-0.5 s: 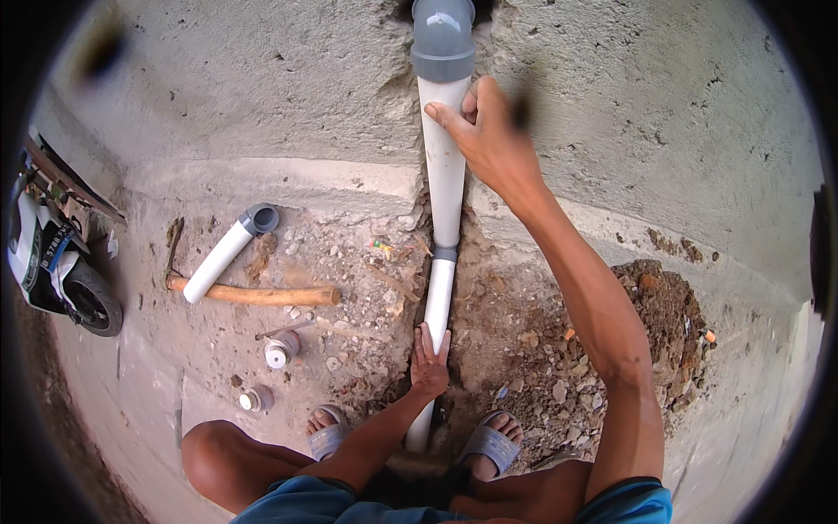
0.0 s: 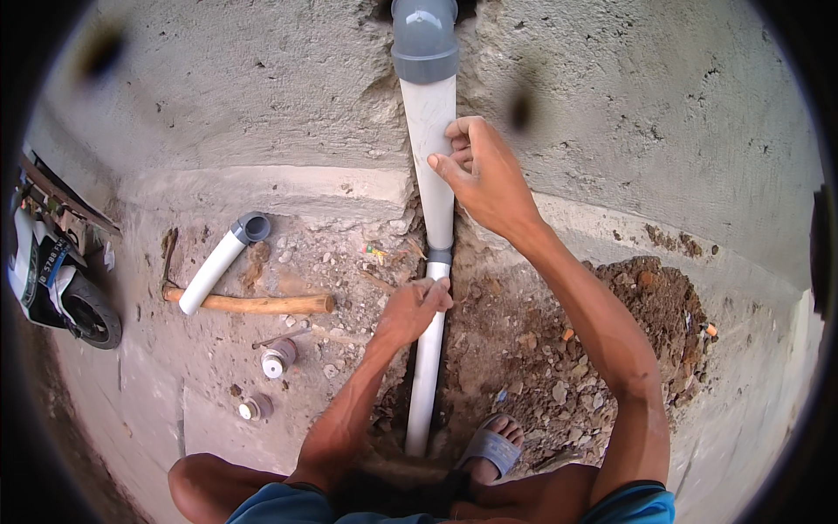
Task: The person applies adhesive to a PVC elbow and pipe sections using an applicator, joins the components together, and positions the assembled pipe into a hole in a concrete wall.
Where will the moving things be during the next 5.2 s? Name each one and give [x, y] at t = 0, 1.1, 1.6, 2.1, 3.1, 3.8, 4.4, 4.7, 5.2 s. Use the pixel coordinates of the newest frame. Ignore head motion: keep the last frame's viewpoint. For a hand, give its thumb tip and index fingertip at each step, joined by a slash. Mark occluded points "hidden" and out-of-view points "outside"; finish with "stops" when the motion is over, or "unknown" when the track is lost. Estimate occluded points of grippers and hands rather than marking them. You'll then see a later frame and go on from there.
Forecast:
short white PVC pipe with grey elbow: [220, 262] [220, 262] [220, 262] [220, 262] [220, 262] [225, 256] [229, 251] [200, 240] [246, 245]
long white PVC pipe assembly with grey elbows: [437, 210] [438, 201] [406, 258] [403, 251] [424, 223] [433, 224] stops
left hand: [445, 282]/[440, 300] [471, 95]/[414, 66] [503, 100]/[447, 65] [490, 94]/[439, 64] [481, 122]/[427, 93] [347, 213]/[321, 226] [237, 262]/[230, 232] [212, 249]/[205, 216] [264, 262]/[241, 212]
right hand: [441, 159]/[461, 139] [421, 178]/[452, 157] [453, 182]/[472, 149] [445, 180]/[467, 149] [432, 167]/[447, 145] [451, 185]/[485, 158] [437, 219]/[469, 188] [402, 266]/[399, 253] [335, 269]/[316, 209]

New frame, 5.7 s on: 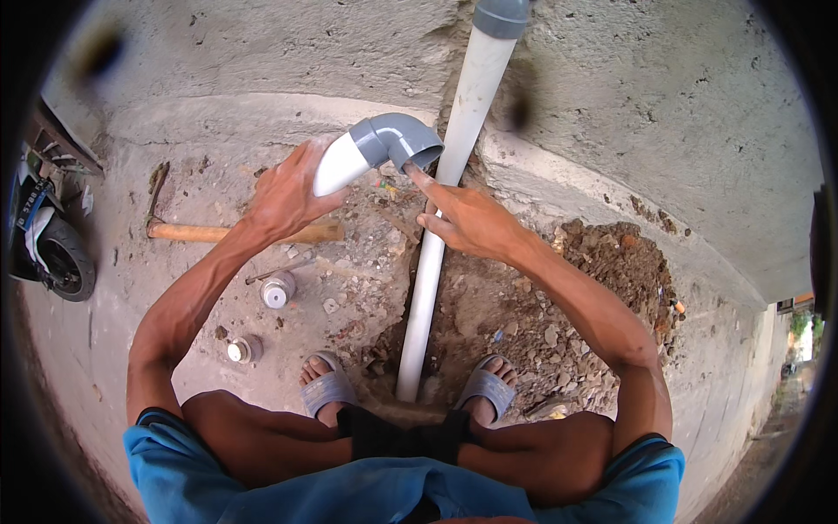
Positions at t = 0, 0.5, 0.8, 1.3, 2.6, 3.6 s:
short white PVC pipe with grey elbow: [335, 165] [336, 178] [387, 199] [379, 201] [453, 194] [430, 261]
left hand: [339, 195]/[328, 142] [359, 188]/[325, 144] [403, 170]/[385, 167] [411, 202]/[370, 150] [382, 174]/[376, 169] [296, 308]/[272, 267]
right hand: [421, 219]/[409, 165] [411, 212]/[419, 182] [416, 215]/[426, 167] [470, 174]/[462, 139] [453, 252]/[463, 210] [460, 313]/[454, 269]

